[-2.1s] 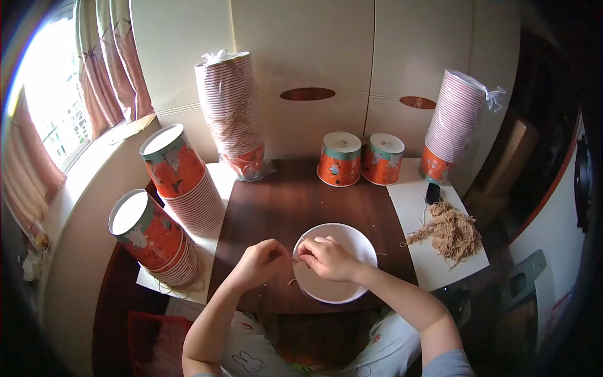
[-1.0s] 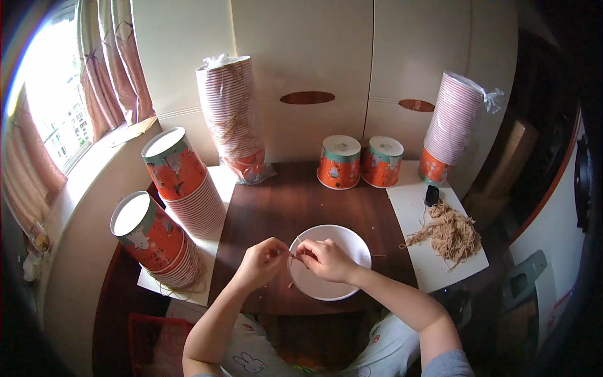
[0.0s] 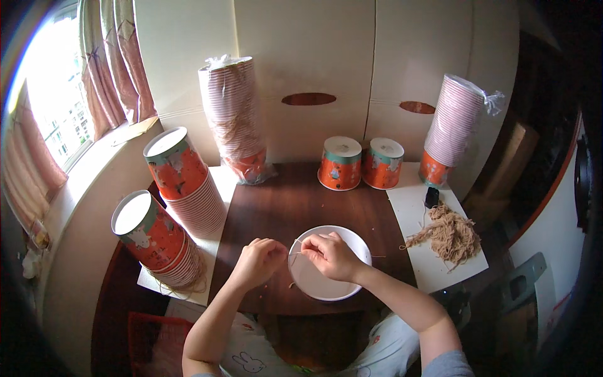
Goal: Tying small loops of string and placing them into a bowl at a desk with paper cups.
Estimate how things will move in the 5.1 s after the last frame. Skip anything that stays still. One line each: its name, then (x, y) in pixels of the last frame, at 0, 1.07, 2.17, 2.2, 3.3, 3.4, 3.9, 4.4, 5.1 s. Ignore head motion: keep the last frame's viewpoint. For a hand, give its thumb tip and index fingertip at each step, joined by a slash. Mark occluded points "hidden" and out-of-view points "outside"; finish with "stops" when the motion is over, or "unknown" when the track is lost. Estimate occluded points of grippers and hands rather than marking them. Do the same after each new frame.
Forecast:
orange paper bucket: (330, 264) (328, 265) (332, 262) (333, 261) (354, 273) (353, 274) (356, 271) (347, 253) (354, 266)
piece of jute twine: (297, 253) (304, 237) (353, 210) (355, 210) (321, 243) (316, 247) (329, 237) (331, 233) (356, 272)
left hand: (282, 256)/(280, 251) (289, 265)/(289, 259) (292, 274)/(291, 272) (293, 275)/(292, 274) (312, 252)/(317, 255) (308, 248)/(312, 250) (321, 243)/(316, 235) (311, 256)/(306, 241) (322, 272)/(316, 247)
right hand: (305, 253)/(307, 252) (307, 217)/(309, 213) (417, 151)/(412, 143) (422, 150)/(417, 142) (324, 233)/(327, 233) (322, 246)/(321, 236) (339, 232)/(342, 234) (335, 232)/(336, 234) (329, 246)/(326, 246)

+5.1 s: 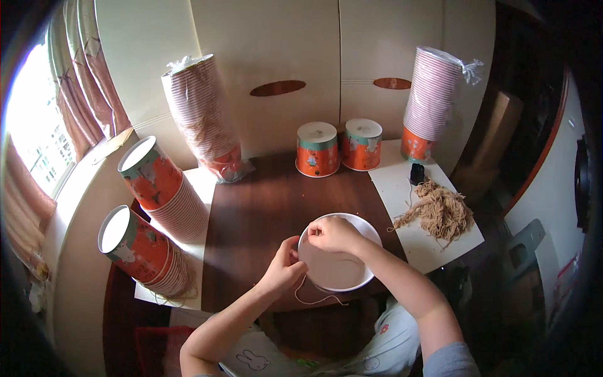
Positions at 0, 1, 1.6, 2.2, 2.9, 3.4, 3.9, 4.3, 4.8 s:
piece of jute twine: (343, 261) (344, 261) (344, 261) (344, 261) (303, 238) (297, 254) (306, 240) (305, 244) (301, 236)
left hand: (306, 266)/(298, 240) (307, 266)/(303, 240) (307, 266)/(303, 240) (299, 253)/(299, 235) (277, 249)/(278, 251) (257, 251)/(259, 256) (304, 246)/(305, 244) (298, 244)/(304, 244) (284, 233)/(288, 232)
right hand: (311, 237)/(308, 238) (313, 238)/(313, 240) (312, 240)/(316, 244) (310, 239)/(311, 242) (321, 229)/(317, 225) (308, 241)/(305, 240) (318, 239)/(309, 238) (309, 245)/(303, 239) (296, 273)/(300, 268)

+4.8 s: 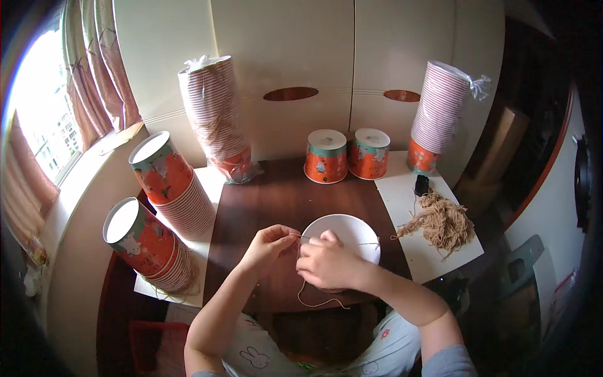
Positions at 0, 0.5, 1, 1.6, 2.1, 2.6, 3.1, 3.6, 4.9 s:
left hand: (292, 234)/(296, 233) (297, 243)/(299, 240) (293, 252)/(293, 247) (293, 244)/(295, 239) (296, 243)/(297, 243) (295, 245)/(299, 246) (295, 240)/(301, 242) (297, 245)/(300, 244) (292, 241)/(293, 240)
right hand: (303, 273)/(306, 269) (306, 245)/(307, 231) (305, 243)/(307, 230) (303, 243)/(305, 233) (304, 241)/(307, 233) (311, 237)/(308, 234) (303, 247)/(304, 241) (305, 235)/(305, 234) (307, 243)/(305, 239)

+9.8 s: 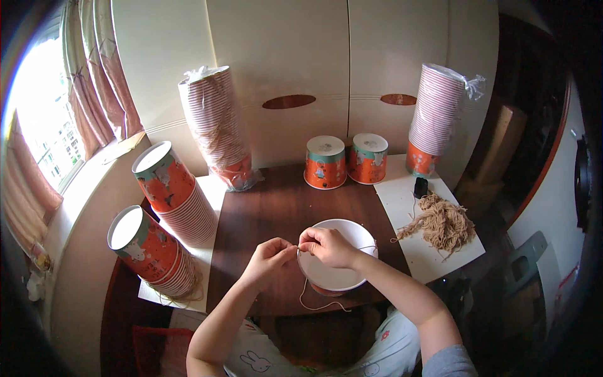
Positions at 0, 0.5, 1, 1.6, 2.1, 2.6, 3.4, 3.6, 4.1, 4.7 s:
orange paper bucket: (337, 258) (333, 260) (333, 259) (329, 259) (330, 259) (334, 259) (336, 259) (335, 260) (304, 246) (115, 207)
piece of jute twine: (301, 249) (299, 249) (298, 249) (294, 249) (330, 214) (334, 210) (343, 205) (341, 206) (300, 253) (150, 267)
left hand: (295, 249)/(295, 251) (292, 246)/(294, 246) (290, 247)/(291, 247) (293, 255)/(292, 248) (286, 256)/(285, 251) (291, 265)/(292, 258) (292, 261)/(290, 261) (289, 257)/(290, 261) (266, 244)/(262, 248) (108, 245)/(105, 246)
right hand: (301, 246)/(302, 245) (301, 247)/(302, 249) (302, 248)/(303, 250) (299, 248)/(300, 243) (338, 204)/(340, 195) (345, 200)/(346, 193) (354, 190)/(356, 186) (349, 195)/(351, 191) (322, 256)/(319, 249) (181, 294)/(159, 273)

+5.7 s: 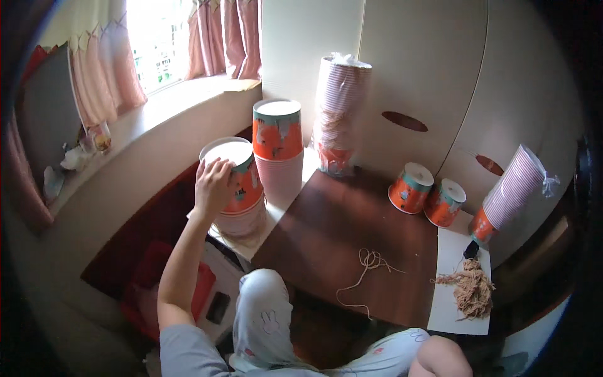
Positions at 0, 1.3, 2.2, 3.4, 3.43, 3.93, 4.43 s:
orange paper bucket: (411, 188) (415, 188) (376, 188) (417, 256) (420, 256) (415, 271) (400, 272)
long tangled jute twine: (368, 267) (368, 267) (368, 267) (368, 267) (368, 267) (363, 226) (377, 226)
left hand: (238, 174)/(232, 163) (421, 195)/(421, 184) (331, 204)/(328, 203) (355, 268)/(359, 263) (352, 276)/(356, 268) (350, 275)/(352, 271) (377, 252)/(375, 252)
right hand: outside (483, 369)/outside (362, 308)/(358, 288) (440, 267)/(449, 243) (444, 268)/(454, 242) (438, 280)/(442, 256) (402, 261)/(406, 250)

